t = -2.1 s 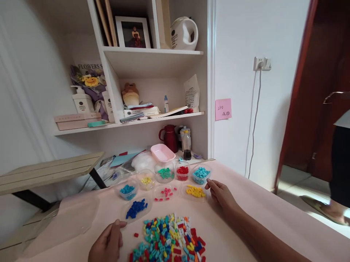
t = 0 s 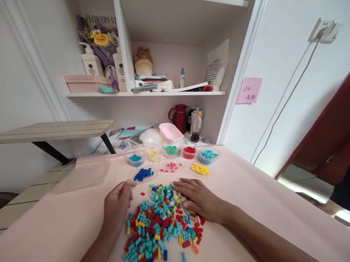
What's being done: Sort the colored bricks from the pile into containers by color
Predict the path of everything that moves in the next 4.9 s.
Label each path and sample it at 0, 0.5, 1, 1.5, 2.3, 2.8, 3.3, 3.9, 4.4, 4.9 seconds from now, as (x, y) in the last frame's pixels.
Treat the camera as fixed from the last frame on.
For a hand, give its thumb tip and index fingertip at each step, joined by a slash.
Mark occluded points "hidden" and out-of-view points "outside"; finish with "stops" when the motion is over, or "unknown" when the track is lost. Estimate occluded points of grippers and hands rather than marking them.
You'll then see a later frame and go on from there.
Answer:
small green brick: hidden hidden hidden hidden hidden hidden (178, 188) (176, 190) (182, 176) (168, 137)
right hand: (185, 205)/(174, 188) (193, 187)/(186, 190) (194, 195)/(183, 191) (193, 193)/(184, 195) (189, 198)/(177, 186) (189, 196)/(178, 190) (186, 201)/(174, 192) (185, 201)/(173, 194) (193, 186)/(183, 182) (177, 146)/(172, 142)

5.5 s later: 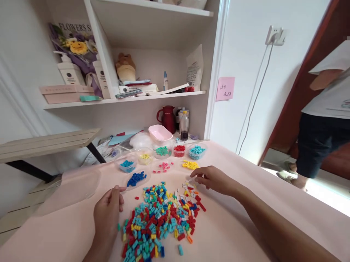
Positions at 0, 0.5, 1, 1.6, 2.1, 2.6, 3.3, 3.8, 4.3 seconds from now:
small green brick: hidden hidden hidden hidden (174, 191) (174, 195) (188, 175) (196, 185) (192, 182)
left hand: (120, 187)/(124, 188) (123, 186)/(126, 189) (122, 187)/(128, 190) (124, 189)/(129, 190) (124, 189)/(130, 191) (125, 189)/(130, 192) (125, 188)/(129, 190) stops
right hand: (197, 180)/(191, 181) (193, 185)/(184, 182) (185, 191)/(174, 192) (186, 196)/(173, 199) (182, 190)/(172, 188) (177, 193)/(172, 193) (189, 176)/(188, 176) (202, 188)/(198, 188) (197, 183)/(193, 183)

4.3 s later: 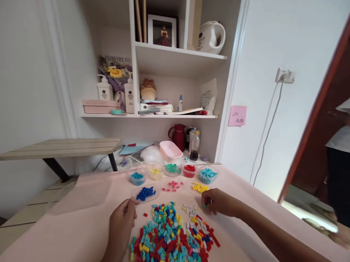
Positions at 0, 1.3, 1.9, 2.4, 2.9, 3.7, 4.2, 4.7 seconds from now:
right hand: (209, 209)/(205, 208) (228, 250)/(200, 206) (203, 212)/(194, 203) (202, 216)/(193, 213) (211, 235)/(200, 231) (210, 216)/(203, 214) (210, 223)/(204, 221) (208, 231)/(206, 222)

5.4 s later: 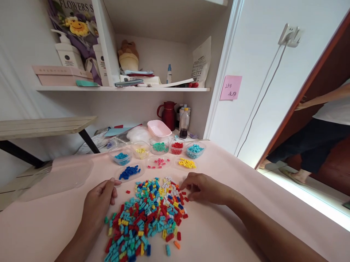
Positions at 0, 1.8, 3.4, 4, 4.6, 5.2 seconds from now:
small red brick: (186, 199) (186, 199) (189, 179) (184, 183) hidden hidden
right hand: (192, 200)/(183, 192) (193, 185)/(190, 180) (189, 182)/(188, 181) (186, 183)/(186, 183) (186, 142)/(185, 141) (190, 203)/(182, 193)

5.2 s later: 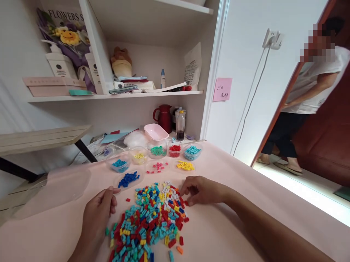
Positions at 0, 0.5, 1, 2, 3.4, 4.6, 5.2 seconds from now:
small red brick: (178, 193) (183, 194) (184, 195) (185, 188) (186, 189) (178, 163) hidden
right hand: (191, 206)/(182, 197) (188, 197)/(181, 195) (189, 198)/(181, 195) (190, 192)/(188, 192) (192, 192)/(186, 192) (182, 165)/(179, 167) (188, 199)/(179, 195)

